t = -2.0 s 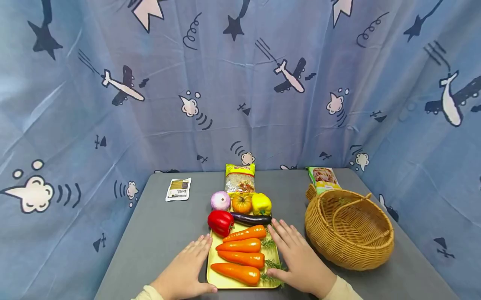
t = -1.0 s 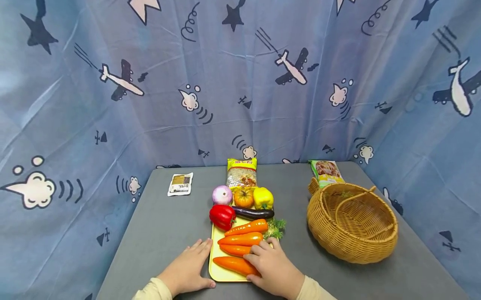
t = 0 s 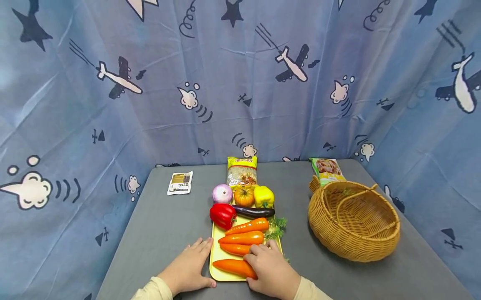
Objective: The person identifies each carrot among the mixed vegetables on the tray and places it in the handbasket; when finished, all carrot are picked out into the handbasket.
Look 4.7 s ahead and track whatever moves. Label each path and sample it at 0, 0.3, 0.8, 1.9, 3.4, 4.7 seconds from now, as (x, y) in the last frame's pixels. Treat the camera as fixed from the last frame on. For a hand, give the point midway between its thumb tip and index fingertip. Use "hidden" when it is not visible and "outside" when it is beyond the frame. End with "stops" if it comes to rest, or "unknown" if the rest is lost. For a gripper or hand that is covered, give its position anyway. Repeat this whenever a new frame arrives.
orange carrot with green top: (237, 268) (238, 264) (250, 249) (339, 205) (355, 228) (358, 230)
right hand: (253, 271) (255, 268) (269, 252) (354, 213) (364, 210) (269, 252)

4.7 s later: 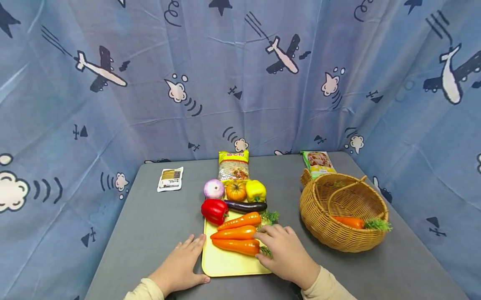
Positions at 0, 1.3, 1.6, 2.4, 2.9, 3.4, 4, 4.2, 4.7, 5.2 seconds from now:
orange carrot with green top: (238, 246) (235, 249) (236, 250) (240, 249) (259, 231) (288, 208) (330, 199) (337, 200) (342, 209) (343, 216)
right hand: (262, 246) (256, 256) (256, 254) (260, 253) (279, 237) (309, 217) (350, 207) (356, 207) (358, 209) (354, 214)

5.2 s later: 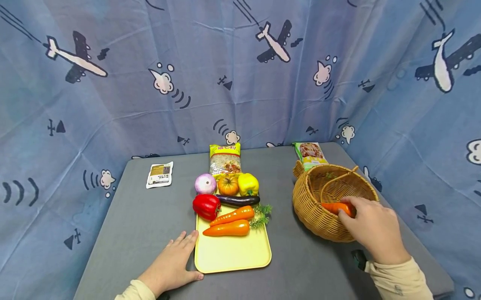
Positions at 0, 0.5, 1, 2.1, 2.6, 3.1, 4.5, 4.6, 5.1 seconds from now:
right hand: (347, 206) (347, 205) (337, 203) (300, 219) (294, 226) (292, 230) (264, 232) (261, 233) (252, 234)

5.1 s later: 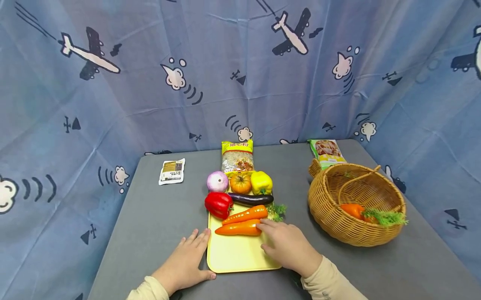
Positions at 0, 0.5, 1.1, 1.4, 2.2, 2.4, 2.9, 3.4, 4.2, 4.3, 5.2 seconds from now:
orange carrot with green top: (240, 228) (240, 228) (241, 236) (244, 244) (242, 240) (240, 236) (249, 221) (298, 193) (355, 185) (359, 187) (359, 201)
right hand: (266, 236) (264, 233) (264, 234) (264, 237) (264, 236) (263, 234) (272, 223) (321, 200) (379, 195) (383, 196) (380, 200)

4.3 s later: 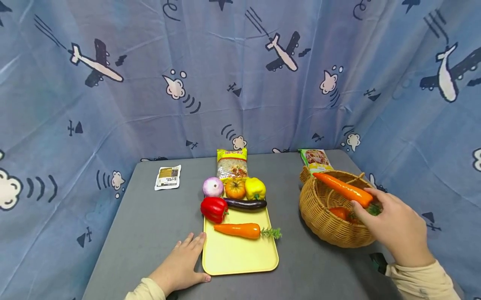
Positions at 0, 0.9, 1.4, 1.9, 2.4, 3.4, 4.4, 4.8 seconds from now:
orange carrot with green top: (345, 189) (346, 203) (339, 202) (329, 202) stops
orange carrot with green top: (240, 230) (240, 230) (240, 230) (240, 230) (240, 230) (239, 230) (243, 235) (268, 210)
right hand: (366, 197) (363, 201) (361, 199) (340, 199) (287, 214) (258, 232) (265, 239) (290, 219)

